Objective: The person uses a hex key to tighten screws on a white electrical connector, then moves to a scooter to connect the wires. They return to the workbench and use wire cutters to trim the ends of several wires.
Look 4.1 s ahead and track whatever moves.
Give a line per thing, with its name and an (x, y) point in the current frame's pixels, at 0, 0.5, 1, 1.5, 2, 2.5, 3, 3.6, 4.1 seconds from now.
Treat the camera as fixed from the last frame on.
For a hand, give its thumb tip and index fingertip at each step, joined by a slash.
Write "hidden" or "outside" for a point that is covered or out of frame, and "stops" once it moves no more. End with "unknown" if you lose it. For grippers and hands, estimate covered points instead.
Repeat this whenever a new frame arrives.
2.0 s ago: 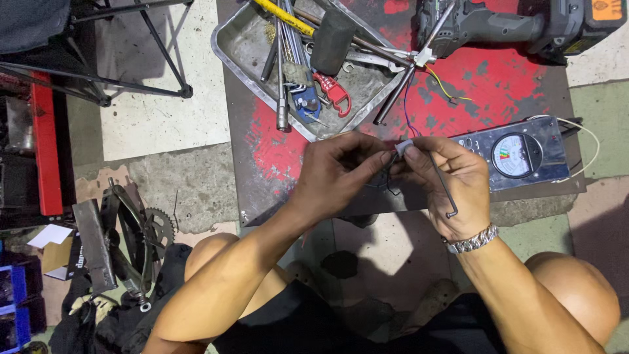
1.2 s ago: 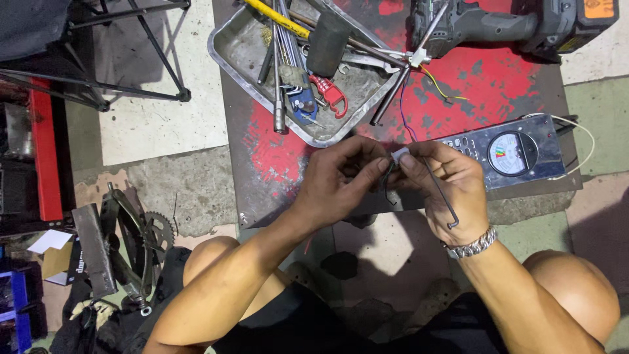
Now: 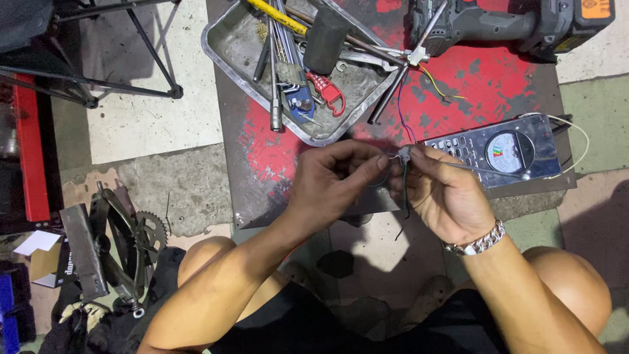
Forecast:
white electrical connector with wires: (404, 154) (410, 161) (409, 161) (408, 159) (410, 151) (406, 169) (413, 161) (410, 158) (408, 155)
thin metal rod with bent end: (472, 168) (475, 162) (468, 151) (468, 149) (480, 173) (469, 199) (475, 192) (469, 185) (479, 183)
left hand: (379, 163)/(384, 157) (382, 172)/(379, 163) (381, 171)/(378, 164) (383, 166)/(378, 163) (381, 165)/(380, 154) (389, 174)/(392, 156) (388, 169)/(388, 150) (386, 170)/(384, 153) (385, 173)/(381, 159)
right hand: (422, 154)/(408, 156) (427, 160)/(409, 161) (425, 158)/(407, 161) (423, 155)/(406, 162) (417, 159)/(417, 145) (408, 173)/(417, 159) (414, 169)/(424, 153) (413, 168)/(419, 153) (415, 166)/(411, 152)

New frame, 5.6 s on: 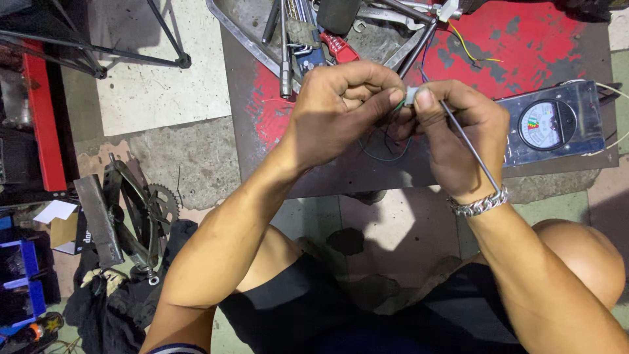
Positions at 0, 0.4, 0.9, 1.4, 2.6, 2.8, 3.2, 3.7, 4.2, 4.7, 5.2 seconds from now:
white electrical connector with wires: (414, 95) (421, 94) (418, 116) (416, 115) (413, 122) (414, 123) (415, 123) (426, 127) (429, 132) (430, 126) (434, 137)
thin metal rod with bent end: (468, 144) (457, 138) (451, 155) (452, 161) (452, 153) (453, 153) (453, 154) (472, 163) (481, 171) (499, 177) (516, 170)
left hand: (401, 92)/(405, 95) (393, 96)/(400, 92) (392, 119)/(400, 106) (393, 120)/(400, 107) (396, 125)/(404, 113) (396, 126)/(402, 114) (396, 126)/(402, 113) (401, 130)/(405, 117) (403, 139)/(411, 124) (404, 139)/(411, 129) (416, 156)/(419, 148)
right hand: (420, 95)/(412, 104) (420, 97)/(415, 99) (420, 118)/(430, 110) (418, 121)/(437, 105) (414, 123)/(432, 107) (414, 123)/(432, 107) (414, 124)/(433, 110) (425, 127)/(448, 117) (433, 134)/(449, 127) (440, 130)/(444, 119) (451, 123)/(447, 123)

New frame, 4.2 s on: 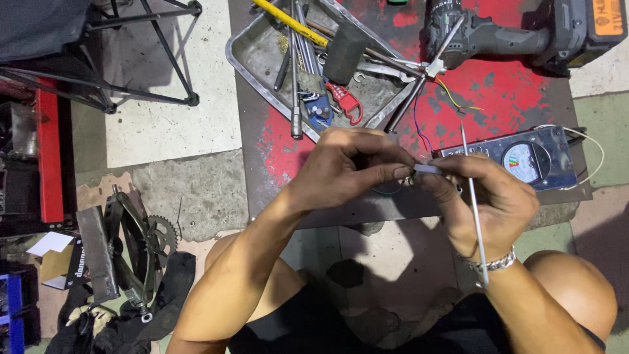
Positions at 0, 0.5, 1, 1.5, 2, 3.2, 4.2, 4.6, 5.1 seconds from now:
white electrical connector with wires: (427, 169) (427, 164) (430, 173) (436, 159) (421, 160) (425, 158) (408, 165) (408, 176) (394, 168)
thin metal rod with bent end: (474, 203) (489, 208) (503, 202) (517, 195) (491, 193) (476, 208) (472, 205) (480, 204) (537, 199)
left hand: (406, 175)/(411, 163) (406, 174)/(410, 167) (418, 190)/(419, 183) (403, 175)/(406, 158) (402, 176)/(402, 163) (405, 167)/(410, 154) (398, 176)/(403, 154) (397, 189)/(405, 165) (392, 182)/(402, 162)
right hand: (429, 170)/(443, 165) (435, 167)/(438, 157) (444, 161)/(439, 161) (454, 150)/(438, 165) (437, 154)/(421, 172) (429, 160)/(417, 163) (414, 168)/(413, 164) (415, 177)/(411, 174) (484, 167)/(454, 150)

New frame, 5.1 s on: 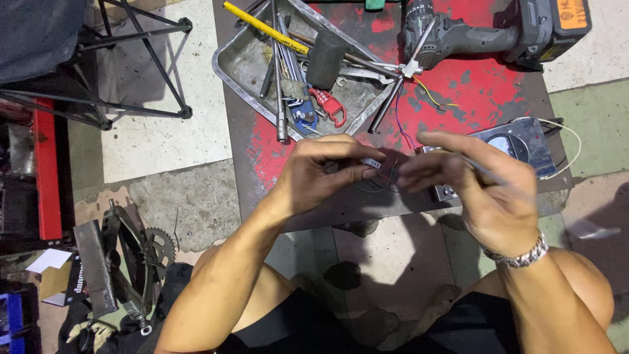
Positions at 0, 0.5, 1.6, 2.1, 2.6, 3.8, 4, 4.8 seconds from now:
white electrical connector with wires: (371, 163) (381, 168) (379, 165) (381, 166) (382, 164) (385, 163) (386, 164) (375, 159)
thin metal rod with bent end: (501, 183) (513, 185) (509, 202) (508, 202) (507, 197) (496, 191) (489, 161) (564, 122)
left hand: (370, 177)/(379, 157) (378, 177)/(389, 163) (372, 173)/(378, 156) (372, 174)/(380, 156) (374, 173)/(382, 156) (379, 171)/(384, 154) (380, 170)/(383, 152) (370, 164)/(374, 149)
right hand: (450, 156)/(425, 143) (430, 178)/(424, 165) (435, 182)/(439, 176) (430, 181)/(434, 175) (433, 179)/(437, 173) (420, 169)/(423, 168) (423, 158)/(421, 165) (493, 115)/(486, 128)

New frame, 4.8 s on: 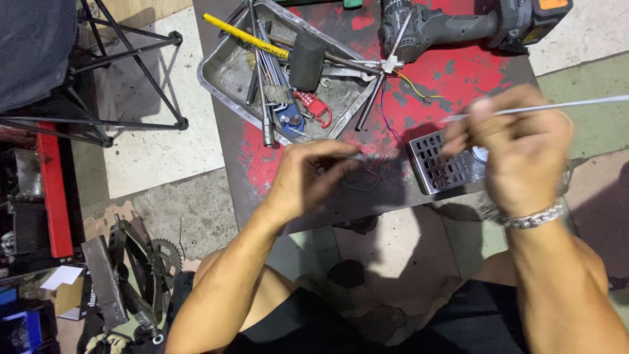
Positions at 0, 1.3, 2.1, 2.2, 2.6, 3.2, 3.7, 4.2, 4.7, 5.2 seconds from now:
white electrical connector with wires: (360, 157) (448, 120) (402, 149) hidden hidden hidden hidden hidden hidden hidden
thin metal rod with bent end: (541, 107) (529, 142) (427, 182) (425, 184) (421, 187) (423, 185) (423, 187) (410, 183) (411, 183) (413, 188)
loose thin black wire: hidden hidden (333, 198) (331, 200) (326, 212) (335, 214) (328, 222) (322, 217) (317, 216) (317, 218)
left hand: (355, 163)/(358, 148) (333, 165)/(336, 163) (370, 150)/(373, 146) (370, 152)/(374, 148) (370, 155)/(371, 152) (372, 160)/(373, 150) (373, 162)/(375, 149) (376, 155)/(377, 146) (368, 159)/(371, 146) (368, 166)/(373, 151)
right hand: (470, 105)/(465, 119) (454, 112)/(457, 113) (393, 146)/(399, 134) (392, 148)/(397, 137) (390, 150)/(393, 140) (391, 152)/(393, 141) (391, 153)/(390, 138) (388, 153)/(393, 142) (391, 152)/(389, 142) (387, 159)/(389, 146)

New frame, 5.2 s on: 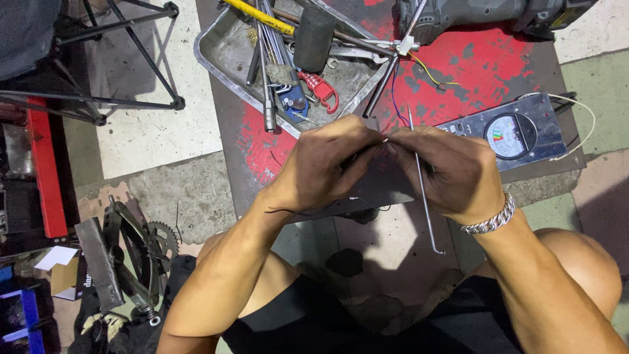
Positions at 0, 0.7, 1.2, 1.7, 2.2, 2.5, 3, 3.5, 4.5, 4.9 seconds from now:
white electrical connector with wires: hidden hidden hidden hidden hidden (410, 124) (403, 129) stops
thin metal rod with bent end: (421, 181) (428, 180) (437, 180) (404, 178) (404, 175) (470, 161) (482, 148) (465, 160) (468, 160) (471, 157)
loose thin black wire: (316, 211) (316, 212) (317, 212) (324, 218) (315, 211) (325, 194) hidden hidden hidden hidden
left hand: (373, 157)/(380, 140) (374, 147)/(377, 137) (377, 148)/(382, 135) (376, 148)/(372, 137) (371, 145)/(365, 142) (373, 137)/(373, 133) (385, 142)/(377, 134) (387, 145)/(380, 134) (382, 140)/(380, 128) (384, 136)/(382, 124)
right hand: (394, 149)/(397, 135) (398, 141)/(399, 131) (396, 141)/(395, 133) (387, 143)/(391, 130) (384, 143)/(384, 129) (423, 121)/(414, 113) (418, 123)/(413, 114) (409, 126)/(409, 118) stops

